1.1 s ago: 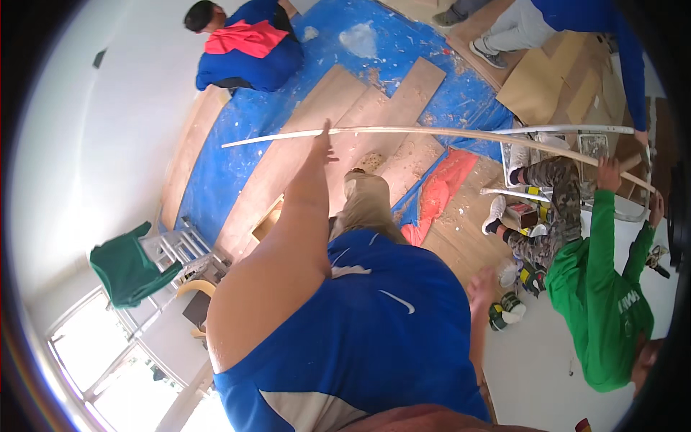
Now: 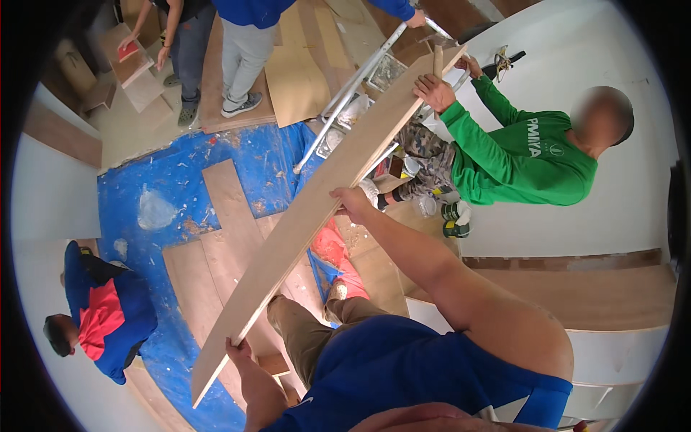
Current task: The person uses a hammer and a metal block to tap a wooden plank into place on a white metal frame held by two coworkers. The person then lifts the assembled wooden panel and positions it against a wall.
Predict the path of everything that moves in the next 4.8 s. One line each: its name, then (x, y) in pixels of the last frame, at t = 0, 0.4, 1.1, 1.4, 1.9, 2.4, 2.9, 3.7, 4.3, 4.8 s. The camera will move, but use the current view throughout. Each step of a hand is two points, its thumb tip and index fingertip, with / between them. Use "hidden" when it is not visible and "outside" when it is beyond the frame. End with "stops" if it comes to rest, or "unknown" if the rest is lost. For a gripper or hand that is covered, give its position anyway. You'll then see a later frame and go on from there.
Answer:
long plywood panel: (308, 216) (330, 212) (366, 174) (457, 235) (531, 335) (530, 357) (553, 297) (525, 209) (528, 193) (532, 206)
left hand: (224, 336)/(228, 329) (227, 370)/(231, 362) (227, 379)/(229, 364) (259, 412)/(256, 392) outside outside outside (573, 269)/(563, 239) (575, 212)/(567, 194) (578, 216)/(569, 203)
right hand: (332, 192)/(330, 191) (339, 220)/(336, 217) (443, 246)/(427, 221) (578, 294)/(564, 271) (587, 280)/(581, 265) (572, 288)/(566, 273) (540, 285)/(537, 271) (489, 258)/(484, 249) (480, 256)/(474, 249) (482, 263)/(479, 260)

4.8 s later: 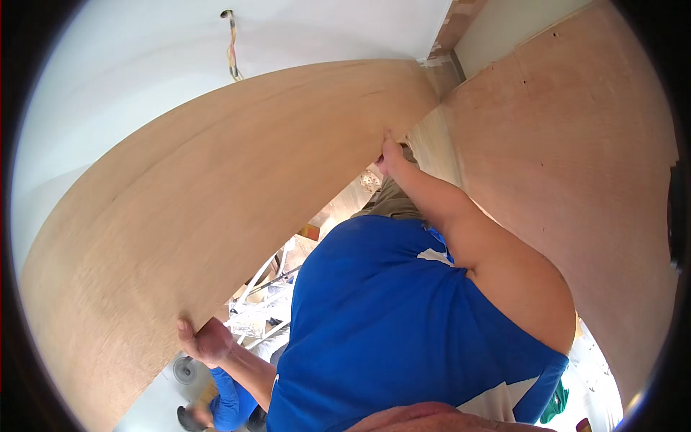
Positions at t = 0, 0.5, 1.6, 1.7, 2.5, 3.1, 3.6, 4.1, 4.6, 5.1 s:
long plywood panel: (221, 184) (231, 169) (245, 131) (246, 129) (241, 108) (243, 105) (236, 112) (238, 108) (233, 118) (229, 123)
left hand: (178, 324)/(173, 300) (166, 329)/(156, 302) (128, 292)/(124, 271) (125, 291)/(121, 271) (104, 282)/(101, 258) (106, 279)/(101, 255) (111, 269)/(109, 247) (109, 275)/(107, 252) (113, 270)/(112, 245) (119, 277)/(115, 253)
right hand: (388, 125)/(376, 134) (389, 123)/(378, 136) (377, 118)/(366, 133) (378, 117)/(367, 132) (384, 109)/(371, 123) (384, 108)/(371, 123) (378, 109)/(365, 124) (382, 110)/(370, 127) (422, 141)/(427, 154) (420, 147)/(428, 153)

